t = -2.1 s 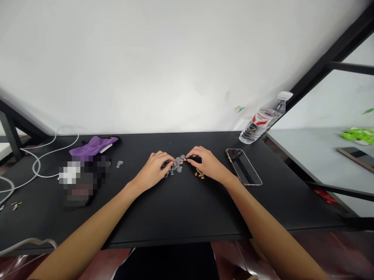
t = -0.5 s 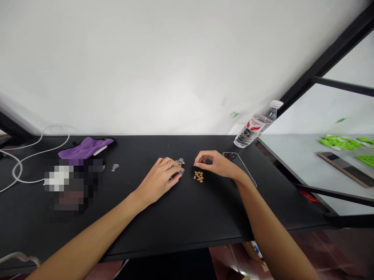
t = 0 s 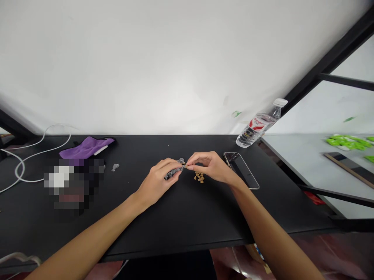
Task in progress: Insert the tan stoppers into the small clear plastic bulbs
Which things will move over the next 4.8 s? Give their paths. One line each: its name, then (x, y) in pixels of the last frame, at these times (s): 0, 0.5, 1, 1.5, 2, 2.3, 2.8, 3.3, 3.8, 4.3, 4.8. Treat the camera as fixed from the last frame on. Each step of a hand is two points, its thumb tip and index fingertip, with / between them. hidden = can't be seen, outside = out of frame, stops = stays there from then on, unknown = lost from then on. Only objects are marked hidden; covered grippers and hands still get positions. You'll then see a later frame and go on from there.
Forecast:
tan stopper: hidden hidden hidden hidden hidden hidden hidden hidden (195, 171) (190, 165) (184, 165)
left hand: (179, 172)/(185, 169) (180, 173)/(185, 170) (180, 173)/(185, 170) (178, 171)/(183, 168) (177, 174)/(178, 172) (177, 175)/(179, 171) (176, 170)/(180, 169) (174, 165)/(177, 165) (174, 165)/(177, 164) (175, 166)/(178, 165) (178, 166)/(179, 165)
right hand: (189, 168)/(187, 166) (188, 168)/(185, 168) (186, 168)/(184, 166) (183, 164)/(182, 165) (187, 168)/(187, 168) (196, 169)/(198, 169) (194, 170)/(195, 172) (195, 173)/(194, 174) (195, 171)/(195, 172) (190, 165)/(191, 164) (185, 165)/(187, 164)

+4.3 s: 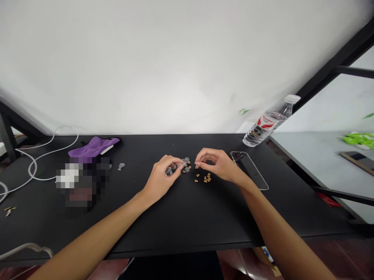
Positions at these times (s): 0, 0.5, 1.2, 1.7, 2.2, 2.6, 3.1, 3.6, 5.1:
small clear plastic bulb: (184, 165) (186, 165) (186, 165) (185, 165) (185, 163) (192, 163) stops
tan stopper: (196, 164) (190, 164) (189, 164) (188, 165) (189, 163) (196, 163) hidden hidden hidden
tan stopper: hidden hidden hidden hidden hidden hidden (195, 173) (190, 169) (188, 165)
left hand: (181, 166)/(184, 164) (184, 166)/(185, 164) (184, 166)/(185, 164) (184, 166)/(185, 164) (184, 168)/(184, 159) (185, 175)/(186, 172) (184, 174)/(186, 176) (188, 172)/(190, 171) (186, 167)/(184, 163)
right hand: (196, 164)/(198, 163) (191, 165)/(193, 163) (190, 165)/(189, 162) (189, 166)/(188, 166) (191, 163)/(190, 163) (197, 163)/(199, 165) (195, 173)/(196, 171) (189, 169)/(192, 172) (190, 167)/(189, 166)

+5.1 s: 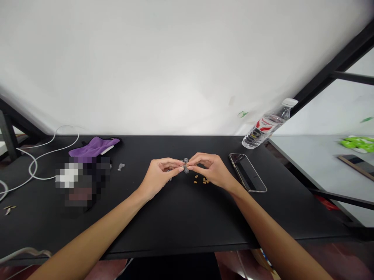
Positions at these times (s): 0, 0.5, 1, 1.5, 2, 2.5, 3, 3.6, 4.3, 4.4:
small clear plastic bulb: hidden hidden hidden hidden (176, 167) (177, 166) (181, 163) (184, 165) stops
tan stopper: hidden hidden hidden hidden hidden (193, 171) (192, 167) (188, 166) stops
left hand: (185, 168)/(184, 164) (185, 169)/(184, 167) (172, 164)/(175, 160) (178, 168)/(178, 166) (177, 167)/(182, 164) (181, 166)/(178, 164) (178, 160)/(183, 160) (183, 166)/(184, 162) stops
right hand: (189, 168)/(188, 167) (187, 166)/(188, 167) (186, 169)/(186, 170) (187, 172)/(186, 172) (195, 178)/(195, 177) (194, 173)/(194, 173) (194, 170)/(193, 169) (189, 167)/(189, 166) stops

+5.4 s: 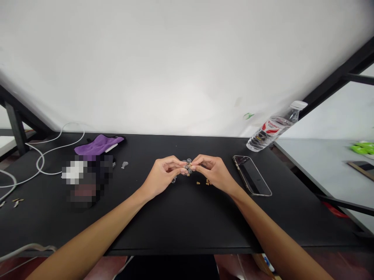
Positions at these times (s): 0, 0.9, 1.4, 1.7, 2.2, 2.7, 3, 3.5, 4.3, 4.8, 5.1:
small clear plastic bulb: (188, 166) (187, 168) (186, 167) (182, 175) stops
tan stopper: (191, 166) (189, 168) (190, 167) (186, 175) (186, 179) stops
small clear plastic bulb: hidden hidden hidden hidden hidden hidden (178, 161) (185, 166) (188, 168) stops
tan stopper: hidden hidden hidden hidden hidden (199, 182) (198, 184) (195, 170) (192, 169) stops
left hand: (187, 169)/(185, 167) (188, 170)/(186, 169) (179, 159)/(180, 157) (170, 159)/(173, 159) (171, 163)/(174, 164) (172, 161)/(176, 163) (177, 162)/(180, 161) (183, 167)/(187, 166) (184, 171)/(192, 168) stops
right hand: (190, 167)/(191, 168) (190, 167)/(191, 169) (190, 167)/(191, 168) (186, 174)/(186, 175) (190, 169)/(193, 171) (201, 171)/(203, 172) (196, 186)/(197, 183) (196, 170)/(196, 168) stops

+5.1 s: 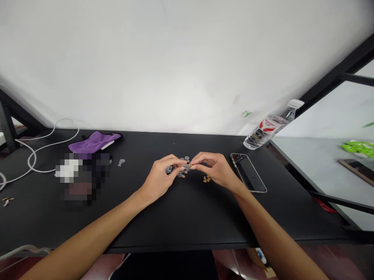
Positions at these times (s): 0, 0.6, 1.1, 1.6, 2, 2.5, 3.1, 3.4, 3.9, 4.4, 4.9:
small clear plastic bulb: (186, 166) (188, 168) (187, 167) (187, 168) (187, 167) (187, 167) (187, 165) (192, 175) stops
tan stopper: (191, 166) (191, 167) (190, 167) (190, 167) (191, 167) (190, 166) (191, 164) (195, 173) stops
tan stopper: hidden hidden hidden hidden hidden hidden hidden hidden hidden (210, 174) (197, 164)
left hand: (185, 166)/(190, 164) (185, 168)/(190, 166) (185, 169)/(191, 166) (185, 169)/(190, 165) (185, 169)/(191, 166) (184, 169)/(190, 167) (178, 166)/(183, 162) (172, 167)/(175, 167) (172, 170)/(172, 170) (176, 168)/(177, 166) (186, 169)/(184, 165)
right hand: (192, 167)/(192, 166) (191, 167)/(193, 167) (191, 167)/(193, 167) (191, 168)/(192, 166) (191, 168)/(191, 166) (191, 166)/(192, 168) (193, 165)/(193, 166) (195, 173)/(196, 174) (203, 164)/(205, 167) (209, 172)/(209, 172) (199, 165)/(199, 165)

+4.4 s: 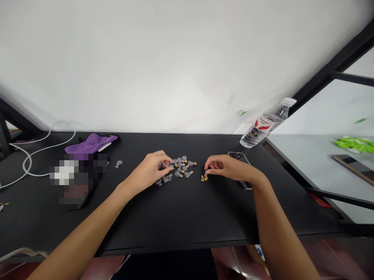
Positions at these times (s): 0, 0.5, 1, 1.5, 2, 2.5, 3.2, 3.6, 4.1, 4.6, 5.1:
small clear plastic bulb: (172, 165) (178, 166) (180, 166) (179, 167) (179, 166) (177, 166) (176, 177) (178, 185) stops
tan stopper: (206, 173) (192, 163) (184, 166) (182, 167) (182, 167) (181, 166) (181, 177) (182, 182) stops
small clear plastic bulb: hidden hidden hidden hidden hidden hidden hidden (175, 165) (181, 168) (182, 169) (182, 165)
tan stopper: hidden hidden hidden hidden hidden hidden hidden (205, 175) (193, 165) (185, 168) (184, 165)
left hand: (173, 168)/(174, 166) (182, 169)/(180, 165) (183, 170)/(180, 165) (182, 171)/(179, 166) (183, 171)/(176, 168) (175, 169)/(176, 160) (171, 164)/(173, 164) (176, 167)/(179, 164) (180, 170)/(183, 168) (181, 170)/(186, 167) (181, 168)/(185, 165)
right hand: (205, 172)/(206, 172) (195, 164)/(195, 164) (186, 167)/(185, 167) (185, 168)/(184, 168) (184, 167)/(184, 170) (184, 166)/(184, 168) (184, 175)/(188, 176) (204, 173)/(205, 172) (195, 166)/(196, 166) (186, 168)/(186, 168) (185, 165)/(184, 167)

